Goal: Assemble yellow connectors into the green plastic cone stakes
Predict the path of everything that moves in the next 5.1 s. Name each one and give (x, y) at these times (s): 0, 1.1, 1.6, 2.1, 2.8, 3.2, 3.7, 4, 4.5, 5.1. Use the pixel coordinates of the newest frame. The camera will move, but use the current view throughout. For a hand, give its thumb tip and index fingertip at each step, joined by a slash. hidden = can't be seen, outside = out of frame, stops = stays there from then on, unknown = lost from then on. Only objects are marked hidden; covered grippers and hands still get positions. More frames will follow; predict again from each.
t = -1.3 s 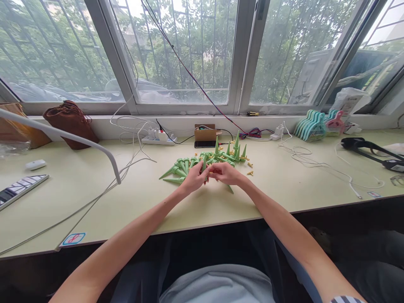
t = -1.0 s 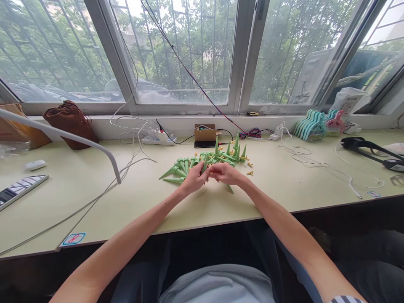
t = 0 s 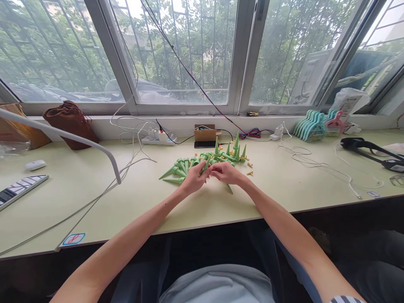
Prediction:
left hand: (213, 169)/(210, 171) (216, 175)/(213, 167) (215, 171)/(212, 169) (216, 173)/(214, 173) (217, 175)/(215, 176) (216, 177)/(215, 177) stops
right hand: (211, 173)/(212, 178) (209, 168)/(217, 171) (237, 149)/(240, 155) (237, 154)/(238, 158) (240, 155)/(239, 153) (225, 159)/(225, 160) (220, 171)/(220, 171) (221, 166)/(220, 168) (221, 169)/(214, 167) (222, 165)/(217, 163)

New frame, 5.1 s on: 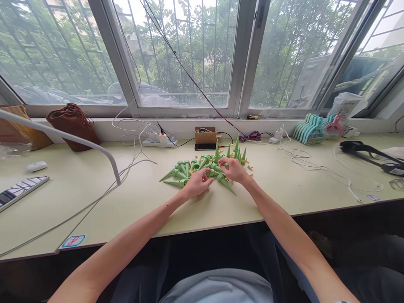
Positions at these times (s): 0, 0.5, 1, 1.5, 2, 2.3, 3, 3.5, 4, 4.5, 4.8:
left hand: (214, 179)/(212, 171) (214, 179)/(213, 172) (210, 176)/(210, 168) (204, 177)/(204, 176) (209, 179)/(209, 177) (211, 178)/(211, 176) (213, 186)/(213, 192) (207, 181)/(206, 186) (207, 170)/(206, 168) (207, 170)/(206, 168) (210, 163)/(209, 158)
right hand: (223, 168)/(218, 165) (222, 171)/(219, 167) (219, 167)/(220, 165) (218, 179)/(216, 173) (219, 177)/(217, 172) (217, 173)/(218, 172) (215, 170)/(214, 174) (212, 176)/(213, 181) (221, 160)/(219, 163) (230, 160)/(226, 161) (229, 160)/(225, 159)

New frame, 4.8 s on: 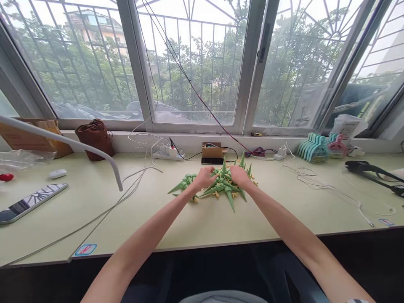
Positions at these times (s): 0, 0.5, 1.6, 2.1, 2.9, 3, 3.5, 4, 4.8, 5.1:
green cone stake with yellow connectors: (242, 162) (242, 161) (229, 155) (227, 152) (224, 158) (224, 158) (218, 149) (227, 146) (232, 154) (233, 154)
green cone stake with yellow connectors: (224, 167) (225, 167) (223, 169) (223, 168) (223, 169) (223, 169) (221, 162) (227, 159) (231, 166) (231, 165)
left hand: (217, 177)/(216, 172) (223, 176)/(225, 172) (221, 176)/(224, 175) (221, 177)/(224, 175) (222, 176)/(223, 176) (222, 176)/(224, 176) (223, 168)/(223, 167) (229, 165)/(229, 163) (230, 172)/(231, 164) (231, 172)/(230, 164)
right hand: (235, 174)/(231, 174) (234, 173)/(231, 169) (229, 146)/(229, 149) (228, 138)/(228, 143) (221, 147)/(222, 150) (221, 148)/(222, 151) (244, 147)/(246, 153) (250, 157)/(250, 166) (247, 163)/(244, 171) (245, 164)/(243, 172)

